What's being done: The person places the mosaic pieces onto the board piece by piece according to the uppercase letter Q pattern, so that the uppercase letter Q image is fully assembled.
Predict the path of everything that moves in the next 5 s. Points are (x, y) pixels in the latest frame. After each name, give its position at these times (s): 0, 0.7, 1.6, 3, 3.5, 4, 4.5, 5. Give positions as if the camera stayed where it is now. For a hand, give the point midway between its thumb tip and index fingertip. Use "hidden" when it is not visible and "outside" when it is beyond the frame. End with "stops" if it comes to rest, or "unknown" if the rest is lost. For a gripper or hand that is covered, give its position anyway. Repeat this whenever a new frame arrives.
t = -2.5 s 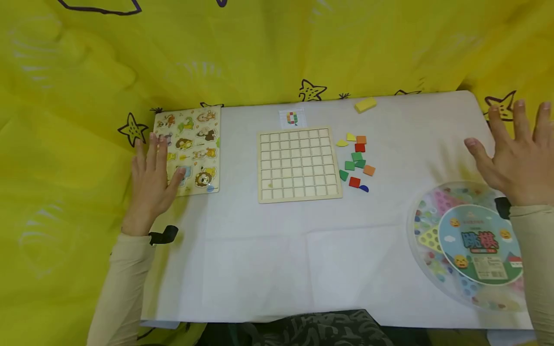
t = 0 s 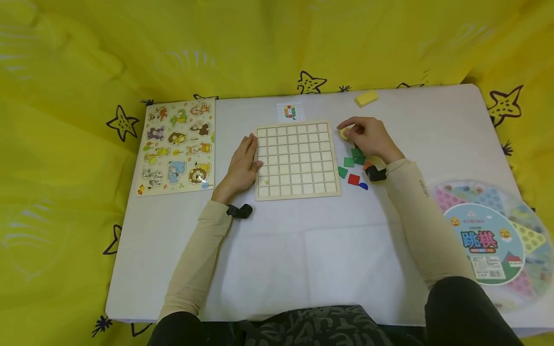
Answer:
yellow quarter-circle mosaic piece: (344, 135) (334, 131) (296, 132) (283, 140) stops
left hand: (262, 149) (261, 150) (262, 162) stops
right hand: (347, 130) (339, 130) (302, 132) (288, 139) (289, 139) (312, 133) (351, 131) (365, 141)

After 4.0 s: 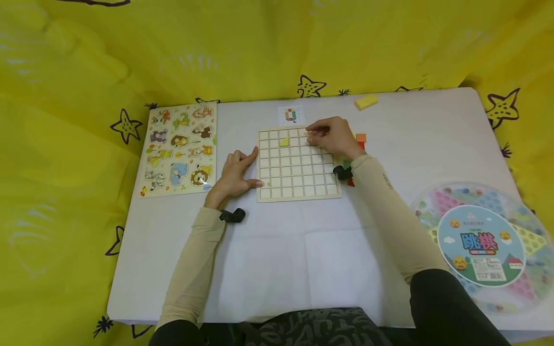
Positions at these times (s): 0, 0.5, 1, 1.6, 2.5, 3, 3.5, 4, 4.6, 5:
red square mosaic piece: (362, 146) (362, 146) (362, 146) (359, 148) (340, 135) (324, 136) (307, 137) (298, 139) (294, 141) (293, 141)
right hand: (312, 135) (351, 134) (364, 143) (367, 145) (344, 134) (329, 135) (313, 137) (302, 139) stops

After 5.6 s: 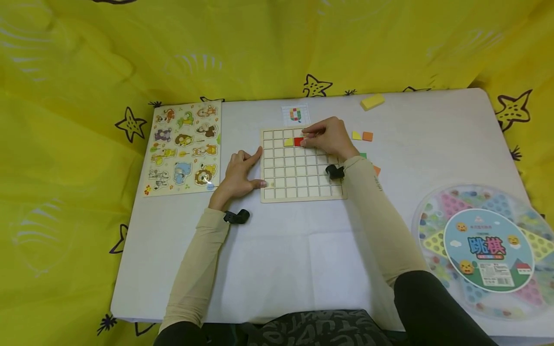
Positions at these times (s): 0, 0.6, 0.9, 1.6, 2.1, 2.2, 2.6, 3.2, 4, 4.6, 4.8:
yellow quarter-circle mosaic piece: (356, 136) hidden hidden (356, 135) (356, 132) (356, 131) (348, 124) (329, 130) (312, 137) stops
right hand: (307, 138) (349, 128) (356, 131) (358, 135) (358, 133) (358, 131) (349, 125) (330, 131) (313, 138) stops

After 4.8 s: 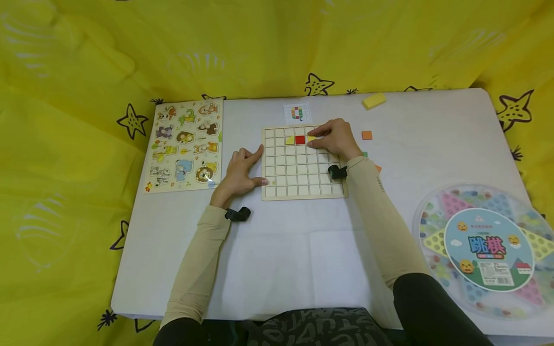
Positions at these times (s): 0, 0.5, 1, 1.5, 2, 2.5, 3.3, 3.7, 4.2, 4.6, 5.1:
green square mosaic piece: (365, 154) (365, 154) (365, 154) (365, 154) (365, 154) (365, 154) (362, 155) (362, 155) (358, 147) (350, 141) (333, 142)
right hand: (313, 140) (314, 138) (314, 139) (314, 138) (336, 128) (359, 134) (367, 154) (368, 155) (364, 142) (355, 138) (339, 141)

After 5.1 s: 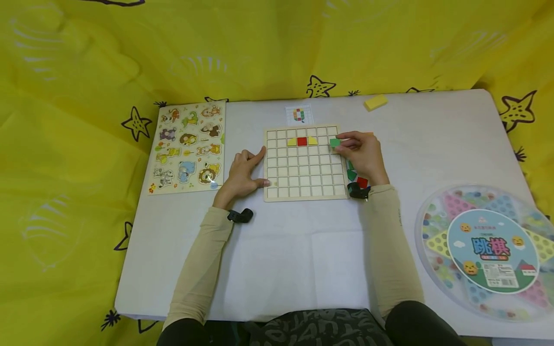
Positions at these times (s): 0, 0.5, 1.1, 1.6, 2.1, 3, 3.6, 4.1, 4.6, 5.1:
green square mosaic piece: (335, 143) (322, 148) (314, 149) stops
green square mosaic piece: (350, 164) (350, 164) (350, 164) (350, 164) (350, 164) (350, 164) (350, 164) (354, 164) (359, 149) (347, 149)
right hand: (341, 142) (328, 147) (320, 148) (320, 149) (319, 149) (346, 150) (358, 162) (360, 163) (362, 145) (350, 148)

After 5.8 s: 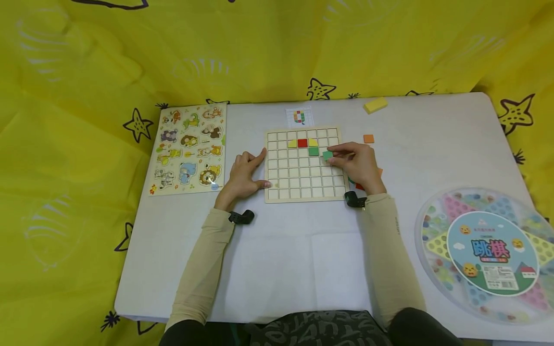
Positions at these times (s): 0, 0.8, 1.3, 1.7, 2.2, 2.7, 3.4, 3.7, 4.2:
green square mosaic piece: (328, 155) (316, 158) stops
right hand: (333, 155) (321, 159) (321, 160) (320, 160) (320, 160) (325, 156) (378, 132) (379, 133) (375, 137)

